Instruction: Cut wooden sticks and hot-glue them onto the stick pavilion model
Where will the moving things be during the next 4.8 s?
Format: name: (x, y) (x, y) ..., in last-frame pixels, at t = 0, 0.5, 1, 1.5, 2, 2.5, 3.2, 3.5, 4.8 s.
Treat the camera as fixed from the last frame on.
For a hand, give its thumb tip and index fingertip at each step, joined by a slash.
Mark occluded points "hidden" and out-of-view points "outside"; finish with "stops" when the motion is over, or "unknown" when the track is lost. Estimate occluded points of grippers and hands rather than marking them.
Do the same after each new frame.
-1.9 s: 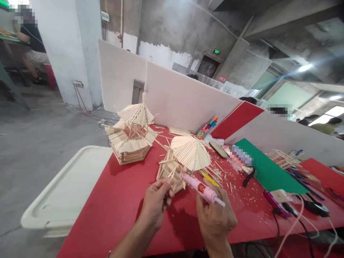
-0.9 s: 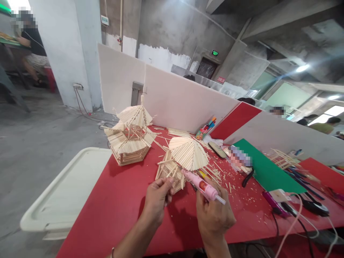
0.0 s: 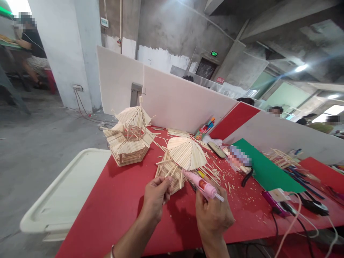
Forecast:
pink hot glue gun: (203, 186) (199, 184) (201, 184) (200, 184) (199, 185) (201, 187) (200, 186) (201, 186) (228, 189)
left hand: (173, 175)/(167, 185) (173, 176)/(168, 187) (173, 175)/(167, 185) (169, 176)/(170, 183) (170, 178)/(166, 184) (170, 177)/(167, 183) (163, 176)/(165, 182) (168, 176)/(168, 183) (168, 178)/(164, 166)
right hand: (202, 185)/(206, 181) (201, 184)/(204, 179) (202, 185)/(206, 179) (201, 184)/(205, 179) (200, 185)/(203, 179) (200, 187)/(204, 183) (199, 187)/(202, 183) (199, 187)/(202, 183) (215, 197)/(220, 195)

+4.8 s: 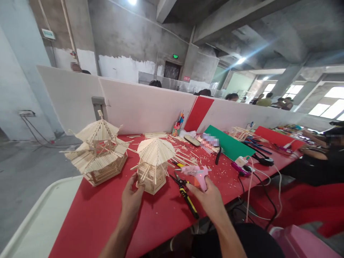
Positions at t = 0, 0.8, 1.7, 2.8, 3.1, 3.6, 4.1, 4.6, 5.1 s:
pink hot glue gun: (197, 173) (219, 180) (219, 180) (219, 180) (219, 180) (219, 180) (223, 175) (194, 176) (184, 177)
left hand: (146, 183)/(141, 173) (156, 185)/(155, 181) (154, 185)/(155, 182) (154, 185)/(151, 183) (153, 186)/(145, 180) (166, 194)/(164, 201) (173, 181)/(171, 184) (172, 177)/(167, 183) (173, 176)/(167, 181)
right hand: (188, 184)/(195, 181) (186, 184)/(182, 180) (167, 177)/(163, 174) (168, 178)/(162, 172) (168, 177)/(163, 172) (211, 186)/(209, 178) (223, 182)/(222, 181) (191, 186)/(190, 180) (183, 185)/(184, 177)

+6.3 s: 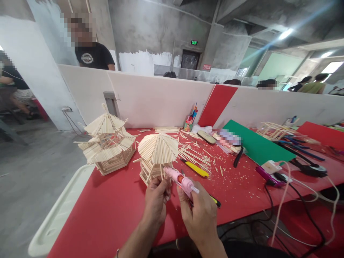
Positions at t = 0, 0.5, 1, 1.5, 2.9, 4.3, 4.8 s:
pink hot glue gun: (182, 181) (188, 181) (183, 180) (184, 181) (186, 171) stops
left hand: (171, 176)/(166, 183) (170, 176)/(167, 182) (168, 175)/(166, 184) (167, 175)/(167, 184) (160, 177)/(159, 182) (159, 177)/(159, 182) (157, 176)/(158, 183)
right hand: (182, 190)/(184, 179) (185, 190)/(188, 185) (182, 190)/(185, 188) (181, 191)/(183, 187) (185, 177)/(182, 176) stops

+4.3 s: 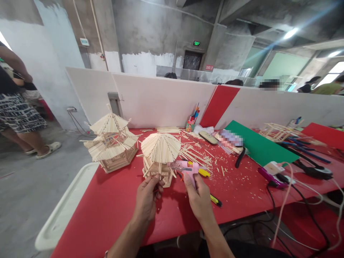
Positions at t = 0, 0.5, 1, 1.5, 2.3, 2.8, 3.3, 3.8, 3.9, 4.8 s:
pink hot glue gun: (188, 169) (188, 169) (189, 170) (188, 170) (227, 181) (235, 181) (237, 185) stops
long thin wooden stick: hidden hidden hidden hidden hidden hidden hidden (199, 181) (186, 209) (168, 208)
left hand: (161, 175)/(161, 180) (159, 174)/(160, 181) (162, 175)/(161, 179) (160, 174)/(161, 181) (153, 179)/(154, 180) (168, 185)/(166, 187) (163, 183)/(164, 184) (157, 184)/(156, 182) (157, 185)/(157, 186) (166, 191)/(169, 195)
right hand: (186, 176)/(184, 173) (186, 176)/(184, 173) (186, 177)/(184, 174) (187, 177)/(183, 177) (225, 193)/(226, 191) (237, 184)/(239, 182) (195, 158)/(197, 154) (197, 184)/(194, 186) (185, 209)/(182, 212) (167, 209)/(163, 214)

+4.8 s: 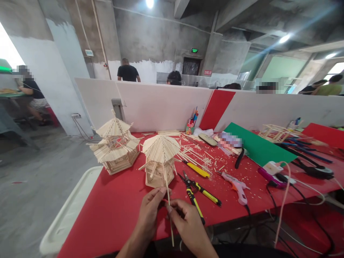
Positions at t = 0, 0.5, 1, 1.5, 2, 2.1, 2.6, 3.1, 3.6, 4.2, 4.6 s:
long thin wooden stick: (169, 205) (156, 198) (156, 198) (155, 198) (154, 201) (153, 201) (151, 199) stops
left hand: (166, 189)/(169, 193) (161, 189)/(161, 192) (161, 189)/(160, 193) (160, 189)/(161, 191) (159, 184)/(161, 185) (159, 183)/(160, 185) (158, 183)/(157, 185) (157, 183)/(158, 184) (156, 181)/(158, 182) (156, 181)/(157, 182) (156, 187)/(157, 189)
right hand: (167, 205)/(164, 211) (179, 186)/(175, 188) (176, 171)/(175, 169) (177, 170)/(175, 168) (171, 178)/(167, 171) (168, 178)/(165, 169) (162, 179)/(158, 167) (162, 180)/(158, 167) (162, 180)/(157, 167) (162, 180)/(156, 167) (175, 178)/(172, 171)

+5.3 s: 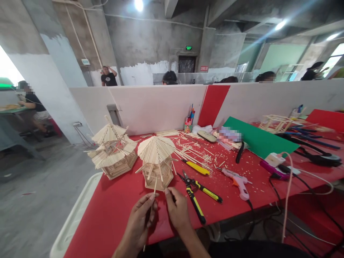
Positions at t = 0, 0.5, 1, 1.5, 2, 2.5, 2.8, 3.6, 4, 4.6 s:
long thin wooden stick: (150, 214) (152, 215) (152, 216) (152, 216) (152, 217) (151, 217) (147, 218) (140, 193) (140, 195) (143, 196)
left hand: (156, 196)/(158, 196) (158, 199)/(159, 199) (158, 199)/(159, 199) (157, 198)/(159, 199) (157, 199)/(159, 200) (156, 200)/(158, 201) (153, 199)/(155, 208) (150, 175)/(151, 182) (151, 176)/(152, 183) (153, 179)/(154, 186)
right hand: (167, 191)/(163, 197) (166, 190)/(162, 198) (164, 192)/(161, 199) (164, 192)/(161, 200) (164, 193)/(161, 199) (164, 193)/(161, 201) (164, 193)/(161, 200) (162, 179)/(161, 170) (160, 175)/(160, 169) (162, 178)/(157, 172)

